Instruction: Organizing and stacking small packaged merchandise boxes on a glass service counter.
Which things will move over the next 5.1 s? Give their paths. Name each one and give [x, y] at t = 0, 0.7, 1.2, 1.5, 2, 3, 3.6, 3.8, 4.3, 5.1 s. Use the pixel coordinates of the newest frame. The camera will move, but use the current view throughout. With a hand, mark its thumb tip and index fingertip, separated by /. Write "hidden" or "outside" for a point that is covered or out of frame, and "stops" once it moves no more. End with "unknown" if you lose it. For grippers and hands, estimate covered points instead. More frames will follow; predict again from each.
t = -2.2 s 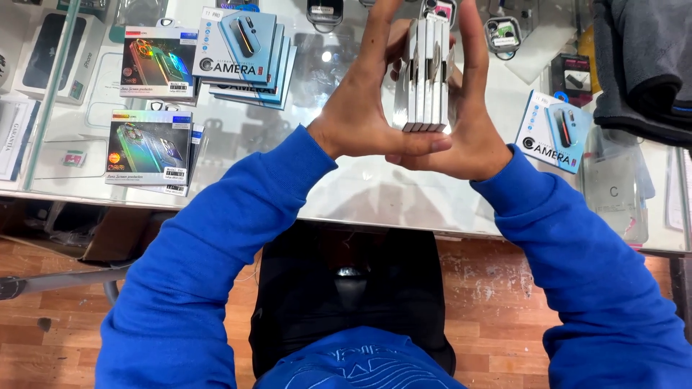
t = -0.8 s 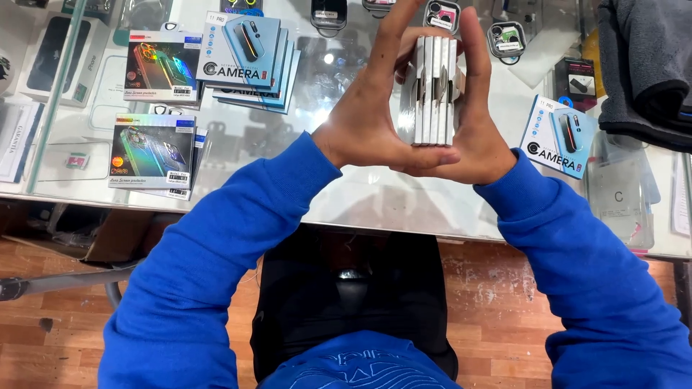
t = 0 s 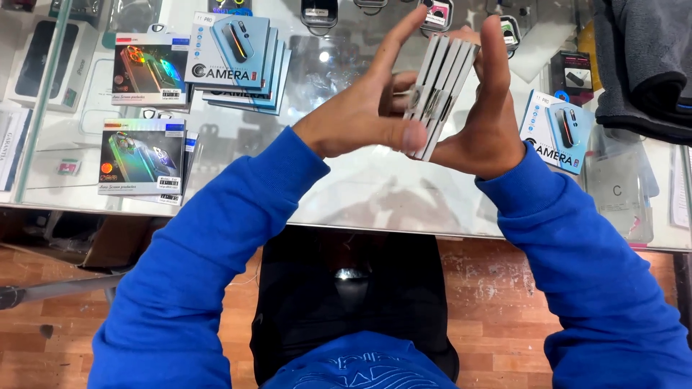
stack of black and white lens protector boxes: [439, 97] [435, 96] [454, 61] [449, 79] [451, 92] [435, 101] [395, 132] [393, 134] [401, 116] [376, 51]
left hand: [425, 139]/[423, 7] [435, 156]/[433, 15] [435, 148]/outside [425, 153]/outside [420, 158]/[435, 1] [417, 163]/[421, 15] [372, 145]/[403, 114] [370, 137]/[402, 121] [343, 88]/[415, 104] [365, 38]/[361, 6]
right hand: [391, 142]/[495, 31] [397, 150]/[448, 47] [465, 155]/outside [457, 137]/outside [453, 155]/outside [481, 153]/[466, 21] [421, 141]/[427, 66] [423, 139]/[416, 87] [431, 119]/[420, 76] [407, 37]/[421, 32]

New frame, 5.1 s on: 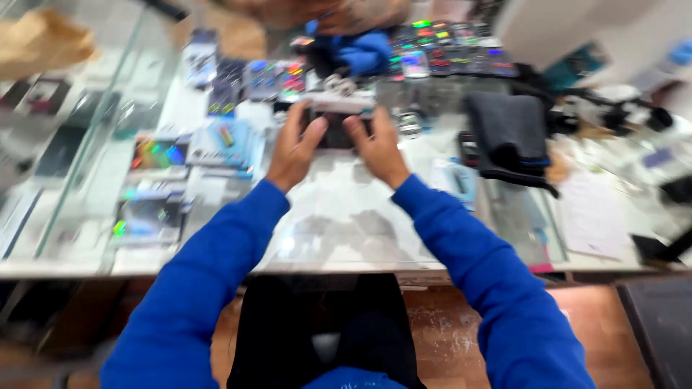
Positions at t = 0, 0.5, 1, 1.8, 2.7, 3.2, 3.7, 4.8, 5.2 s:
stack of black and white lens protector boxes: [338, 121] [349, 114] [334, 110] [349, 112] [346, 119] [354, 123] [349, 124] [350, 127] [354, 128]
black and white lens protector box: hidden hidden hidden hidden [372, 116] [388, 99] hidden hidden hidden
black and white lens protector box: hidden hidden hidden hidden hidden hidden hidden [393, 88] [365, 102]
left hand: [329, 113]/[324, 92] [331, 112]/[331, 88] [303, 93]/[314, 87] [326, 104]/[322, 78] [329, 123]/[324, 109] [339, 135]/[337, 95] [334, 133]/[330, 101] [335, 135]/[332, 113] [334, 140]/[327, 89]
right hand: [360, 110]/[371, 105] [371, 103]/[377, 87] [435, 71]/[442, 54] [355, 115]/[364, 91] [382, 113]/[393, 95] [399, 93]/[400, 101] [364, 137]/[373, 100] [405, 85]/[410, 85] [388, 108]/[369, 101]

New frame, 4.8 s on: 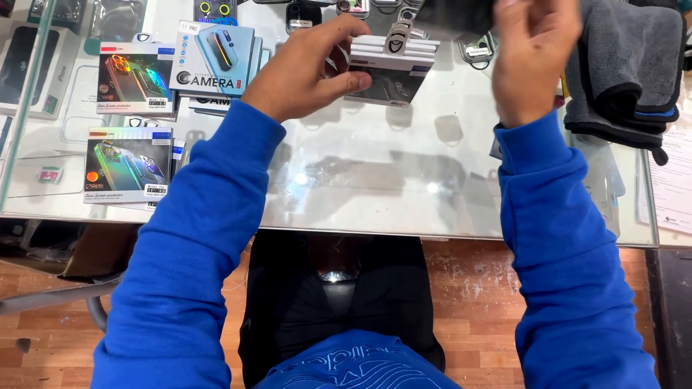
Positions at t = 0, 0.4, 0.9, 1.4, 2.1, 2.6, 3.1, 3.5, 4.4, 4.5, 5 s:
stack of black and white lens protector boxes: [389, 68] [395, 69] [384, 67] [380, 58] [388, 67] [389, 69] [379, 63] [390, 73] [391, 72] [391, 72] [381, 69]
black and white lens protector box: [456, 15] [415, 34] hidden hidden hidden hidden hidden hidden hidden hidden hidden
black and white lens protector box: hidden hidden hidden [475, 5] [406, 31] hidden hidden hidden hidden hidden hidden
black and white lens protector box: hidden hidden hidden hidden hidden hidden [478, 9] [405, 35] hidden hidden hidden
left hand: [369, 77]/[369, 45] [366, 84]/[365, 8] [366, 80]/[366, 41] [364, 72]/[361, 35] [367, 79]/[360, 36] [358, 95]/[368, 34] [353, 78]/[363, 38] [357, 90]/[367, 17] [358, 91]/[370, 40] [358, 88]/[367, 35] [358, 85]/[367, 40]
right hand: [475, 11]/[482, 12] [446, 45]/[420, 32] [401, 80]/[430, 46] outside [440, 45]/[420, 26] [409, 73]/[424, 39] outside [441, 46]/[423, 31] [412, 81]/[415, 29] [415, 77]/[419, 29] outside

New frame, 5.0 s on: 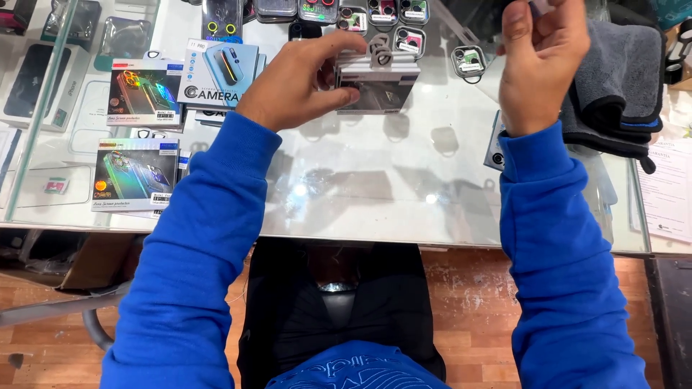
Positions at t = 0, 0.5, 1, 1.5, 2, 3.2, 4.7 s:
black and white lens protector box: [481, 19] [418, 52] hidden hidden hidden hidden hidden
black and white lens protector box: hidden hidden hidden [445, 43] [414, 35] hidden hidden
left hand: [355, 97]/[363, 56] [359, 103]/[363, 23] [362, 107]/[363, 64] [357, 95]/[354, 61] [358, 107]/[366, 34] [362, 103]/[365, 67] [358, 105]/[359, 65]
right hand: [510, 7]/outside [433, 64]/[421, 52] [398, 100]/[409, 53] [492, 16]/[502, 4] [446, 51]/[434, 28] [508, 8]/[510, 33] [500, 9]/[506, 17]

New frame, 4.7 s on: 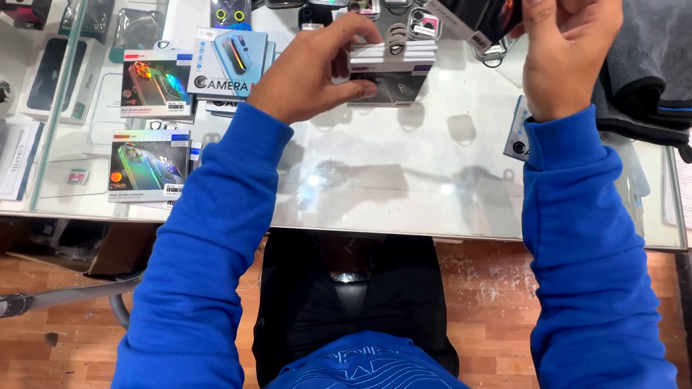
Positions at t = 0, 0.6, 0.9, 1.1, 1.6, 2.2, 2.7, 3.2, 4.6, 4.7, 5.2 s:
black and white lens protector box: [481, 19] [409, 42] hidden hidden hidden hidden hidden hidden hidden hidden hidden
black and white lens protector box: hidden hidden hidden hidden [481, 21] [416, 28] hidden hidden hidden hidden hidden
left hand: [373, 90]/[374, 47] [377, 95]/[373, 41] [380, 90]/[370, 51] [382, 99]/[372, 49] [372, 86]/[364, 40] [373, 94]/[378, 10] [372, 92]/[384, 33] [365, 86]/[385, 27] [367, 92]/[389, 26] [366, 93]/[388, 29] [362, 100]/[385, 41]
right hand: outside [447, 54]/[427, 40] [421, 83]/[423, 36] [421, 81]/[425, 32] outside [448, 49]/[435, 29] [417, 88]/[427, 33] [428, 75]/[432, 33] [418, 85]/[420, 39] [419, 85]/[419, 40] [416, 97]/[434, 50]

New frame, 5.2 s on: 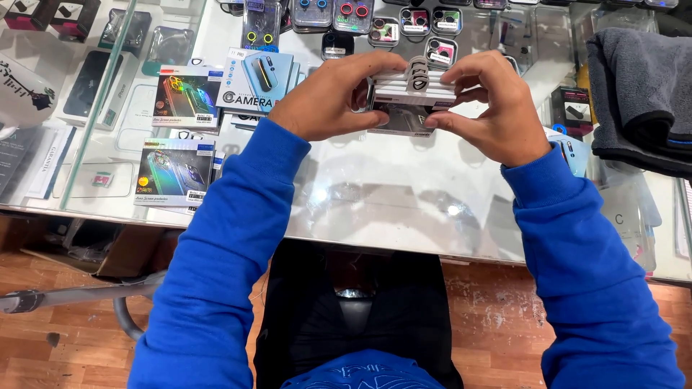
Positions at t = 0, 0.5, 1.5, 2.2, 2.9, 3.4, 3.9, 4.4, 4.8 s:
stack of black and white lens protector boxes: [411, 102] [397, 104] [409, 105] [412, 107] [410, 105] [406, 107] [407, 111] [408, 102] [409, 103]
left hand: [378, 121]/[403, 68] [383, 108]/[396, 66] [395, 119]/[403, 40] [402, 120]/[398, 75] [404, 125]/[400, 79] stops
right hand: [429, 120]/[449, 79] [517, 49]/[543, 46] [425, 120]/[427, 73] [556, 255]/[549, 246] [544, 316]/[533, 301] [533, 345]/[516, 328] [597, 378]/[557, 349] [508, 285]/[402, 217] [408, 131]/[416, 77]

